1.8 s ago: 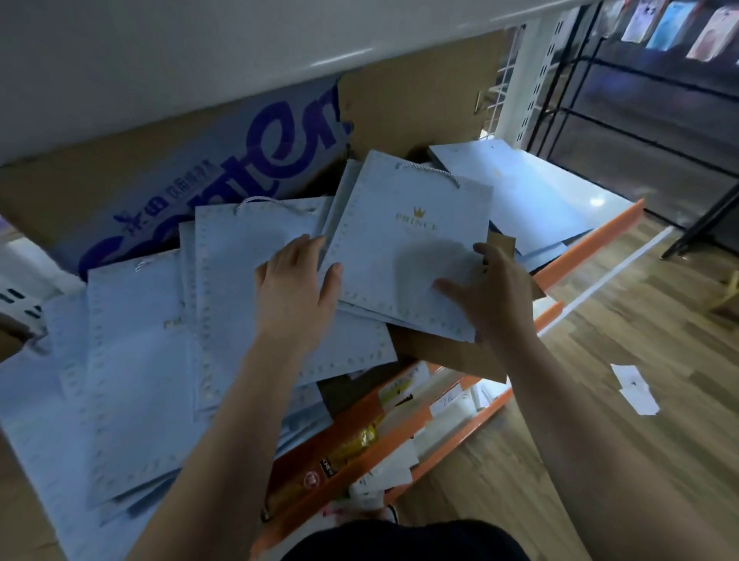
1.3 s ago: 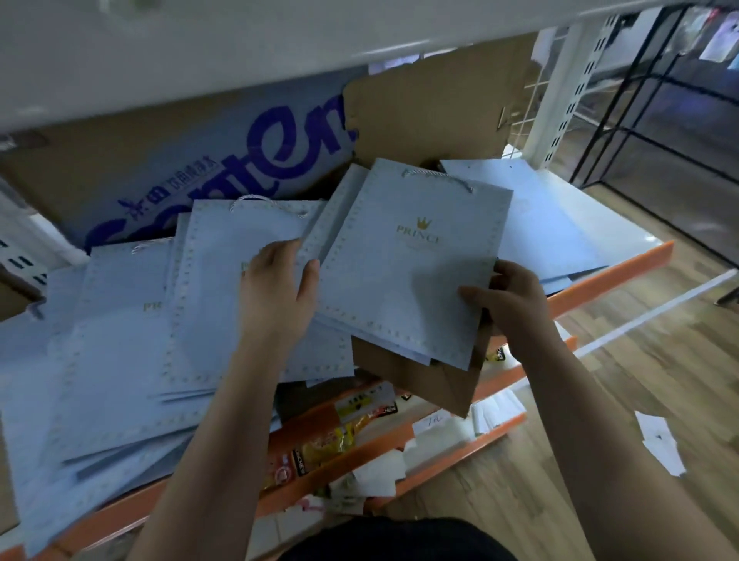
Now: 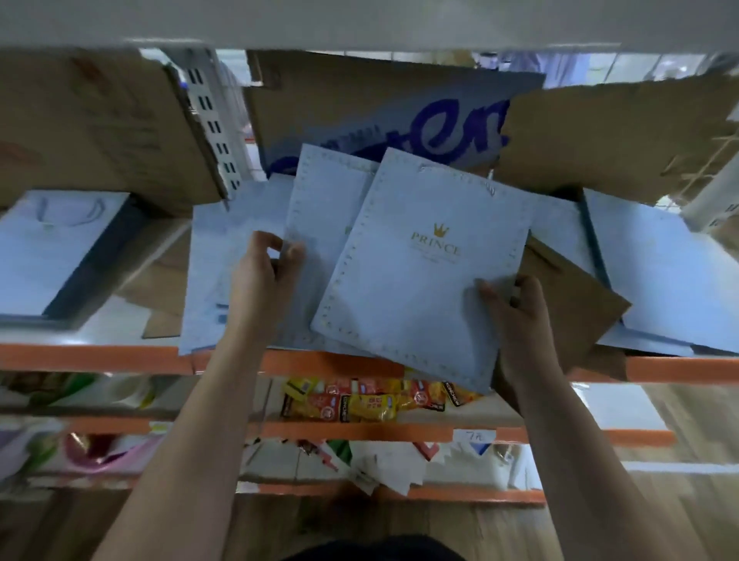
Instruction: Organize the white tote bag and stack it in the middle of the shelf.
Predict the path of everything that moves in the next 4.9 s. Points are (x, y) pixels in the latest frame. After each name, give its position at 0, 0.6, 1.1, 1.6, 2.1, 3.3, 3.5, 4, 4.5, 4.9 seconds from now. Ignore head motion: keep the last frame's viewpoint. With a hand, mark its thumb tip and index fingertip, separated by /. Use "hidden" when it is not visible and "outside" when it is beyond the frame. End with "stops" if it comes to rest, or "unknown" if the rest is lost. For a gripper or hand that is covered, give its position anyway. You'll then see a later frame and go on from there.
pale blue PRINCE paper bag: (427, 268) (201, 285) (131, 264) (128, 256) (109, 265) (57, 244) (66, 245) (74, 241) stops
pale blue PRINCE paper bag: (323, 243) (27, 287) outside (9, 245) (12, 241) hidden hidden hidden hidden hidden
left hand: (295, 242)/(283, 249) outside outside outside outside outside outside (17, 234)/(57, 217) (210, 283)/(244, 260) (265, 259)/(284, 242)
right hand: (480, 281)/(492, 282) (218, 286)/(229, 286) (131, 243)/(136, 244) (118, 231)/(131, 230) (81, 251)/(95, 251) outside/(49, 250) (4, 271)/(60, 245) (92, 253)/(110, 238) (306, 346)/(323, 325) (388, 304)/(407, 295)

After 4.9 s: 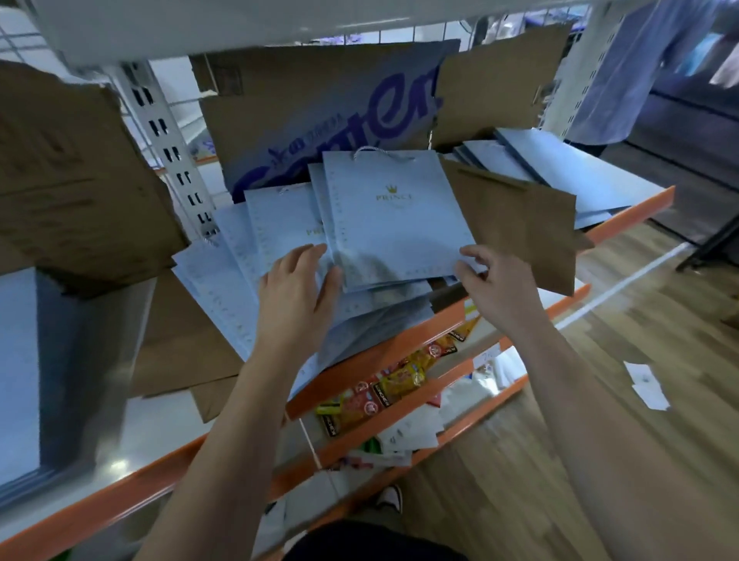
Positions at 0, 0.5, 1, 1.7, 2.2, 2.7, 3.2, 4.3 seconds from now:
pale blue PRINCE paper bag: (396, 216) (395, 221) (423, 217) (410, 212) (310, 263) (111, 356) (90, 390) outside
pale blue PRINCE paper bag: (322, 214) (322, 214) (340, 213) (324, 218) (180, 326) outside outside hidden
left hand: (336, 267)/(323, 249) (343, 225)/(327, 216) (354, 234)/(329, 228) (343, 223)/(329, 230) (177, 330)/(136, 346) outside outside outside
right hand: (457, 259)/(457, 249) (423, 238)/(451, 202) (468, 218)/(476, 210) (465, 218)/(469, 203) (364, 230)/(367, 220) (163, 321)/(173, 311) (133, 358)/(151, 342) outside

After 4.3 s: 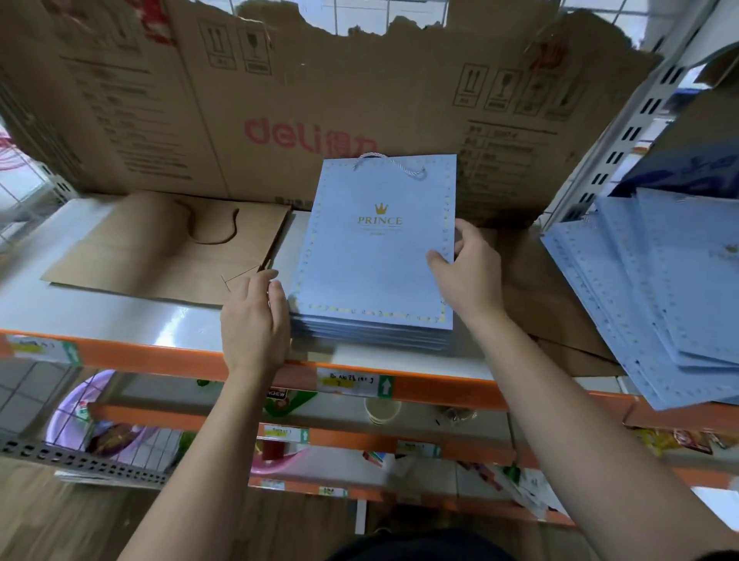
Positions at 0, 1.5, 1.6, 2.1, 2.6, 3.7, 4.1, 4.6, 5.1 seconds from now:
pale blue PRINCE paper bag: (699, 272) (699, 272) outside outside outside (517, 284) (464, 297) (456, 268) (377, 230)
pale blue PRINCE paper bag: hidden (601, 253) (601, 253) (601, 253) (618, 277) (370, 238) (343, 246) (339, 240) hidden
left hand: (273, 283)/(277, 275) (666, 297)/(633, 281) (670, 299)/(640, 285) (679, 303)/(647, 286) (697, 295)/(665, 297) (358, 248)/(351, 248) (326, 251)/(289, 244) (335, 243)/(304, 246) (262, 285)/(268, 280)
right hand: (433, 248)/(442, 222) outside outside outside outside (597, 275)/(592, 306) (534, 289)/(526, 312) (524, 288)/(510, 292) (434, 235)/(440, 227)

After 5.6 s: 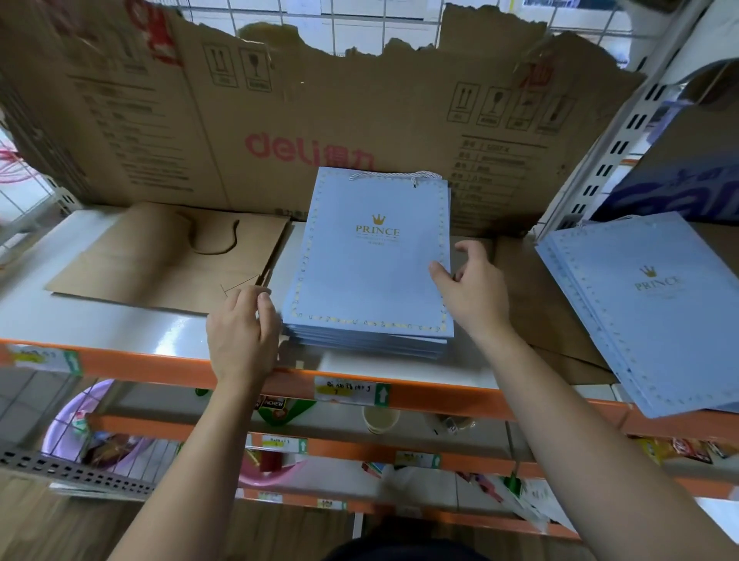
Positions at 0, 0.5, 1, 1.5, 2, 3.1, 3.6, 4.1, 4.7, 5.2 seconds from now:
pale blue PRINCE paper bag: (661, 307) (661, 307) (661, 307) (682, 311) (662, 316) (730, 332) (666, 301) (501, 285) (457, 293) (379, 239)
pale blue PRINCE paper bag: hidden hidden hidden hidden (597, 272) (645, 309) (568, 276) (392, 257) (347, 249) (282, 280)
left hand: (263, 297)/(268, 296) (259, 298)/(268, 296) (330, 269)/(331, 254) (538, 280)/(523, 275) (598, 319)/(580, 308) (646, 338)/(619, 325) (534, 278)/(520, 274) (366, 262)/(335, 249) (329, 247)/(301, 258) (262, 278)/(264, 274)
right hand: (432, 260)/(456, 242) (399, 344)/(428, 276) (439, 310)/(464, 262) (681, 316)/(708, 297) (693, 330)/outside outside outside (563, 290)/(585, 280) (504, 294)/(528, 290) (440, 242)/(450, 230)

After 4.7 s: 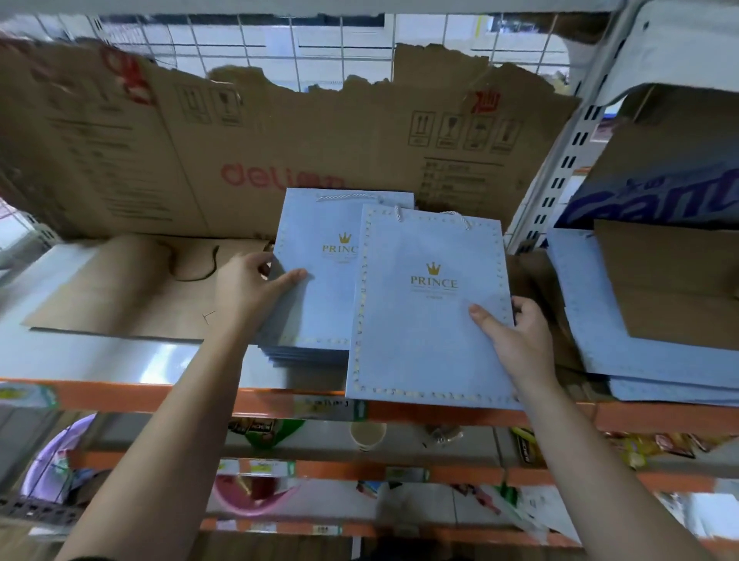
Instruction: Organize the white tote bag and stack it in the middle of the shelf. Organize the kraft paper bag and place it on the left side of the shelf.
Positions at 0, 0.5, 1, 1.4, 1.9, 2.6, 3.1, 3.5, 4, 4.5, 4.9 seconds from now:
pale blue PRINCE paper bag: (433, 304) (350, 257) (340, 264) stops
pale blue PRINCE paper bag: (321, 268) (259, 302) hidden hidden hidden hidden hidden hidden hidden hidden hidden
brown kraft paper bag: outside outside outside outside outside outside outside outside (671, 292) (467, 307) (377, 253)
brown kraft paper bag: (676, 283) (676, 283) (676, 283) (676, 283) (676, 283) (676, 283) (653, 273) (616, 273) (544, 255) (304, 299) (203, 253)
left hand: (303, 267)/(275, 280) (238, 301)/(241, 297) (233, 318)/(240, 310) (235, 299)/(242, 287) (467, 260)/(459, 248) (736, 319)/(710, 306) (712, 311)/(684, 294) (672, 297)/(624, 285) (588, 271)/(571, 267) (306, 330)/(303, 331) (193, 286)/(190, 285)
right hand: (471, 303)/(495, 298) (408, 257)/(417, 245) (383, 273)/(411, 261) (404, 259)/(429, 252) (587, 285)/(586, 288) outside outside outside outside (597, 313)/(608, 311) (492, 250)/(504, 244)

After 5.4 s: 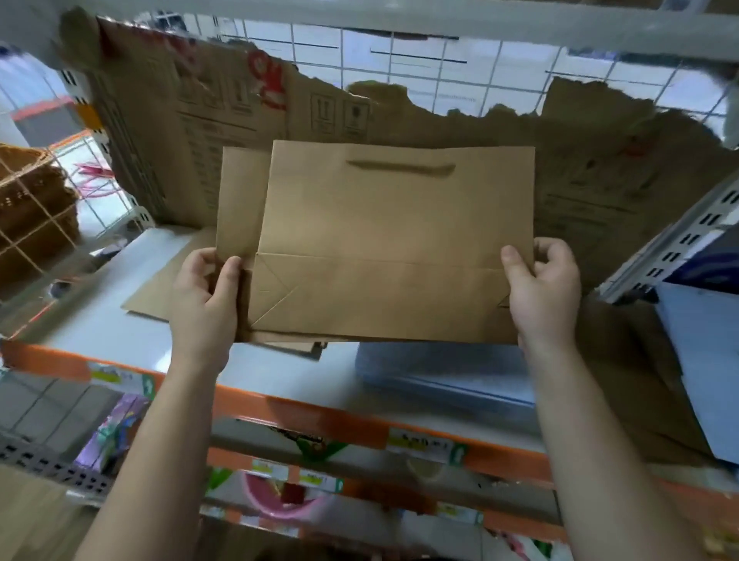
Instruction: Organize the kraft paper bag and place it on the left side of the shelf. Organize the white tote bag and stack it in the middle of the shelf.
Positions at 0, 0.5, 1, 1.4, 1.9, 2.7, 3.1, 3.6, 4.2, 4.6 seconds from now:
brown kraft paper bag: (390, 243) (339, 274) (340, 310) (312, 286) (309, 302) (313, 290) (275, 275) (275, 275) hidden hidden
brown kraft paper bag: (240, 231) (190, 238) (195, 267) hidden hidden hidden hidden hidden hidden hidden
pale blue PRINCE paper bag: (707, 359) (707, 359) (707, 359) (707, 359) (707, 359) (707, 359) (707, 359) (707, 359) (707, 359) (729, 364)
left hand: (232, 256)/(236, 259) (167, 240)/(173, 247) (188, 282)/(169, 273) (118, 257)/(137, 268) (145, 274)/(151, 283) (185, 279)/(184, 260) (350, 295)/(355, 271) (695, 435)/(666, 390) outside/(727, 386) outside/(707, 375)
right hand: (507, 246)/(519, 244) (374, 265)/(388, 267) (345, 294)/(364, 293) (319, 269)/(334, 263) (283, 319)/(317, 302) (273, 312)/(306, 284) (449, 341)/(463, 313) outside outside outside

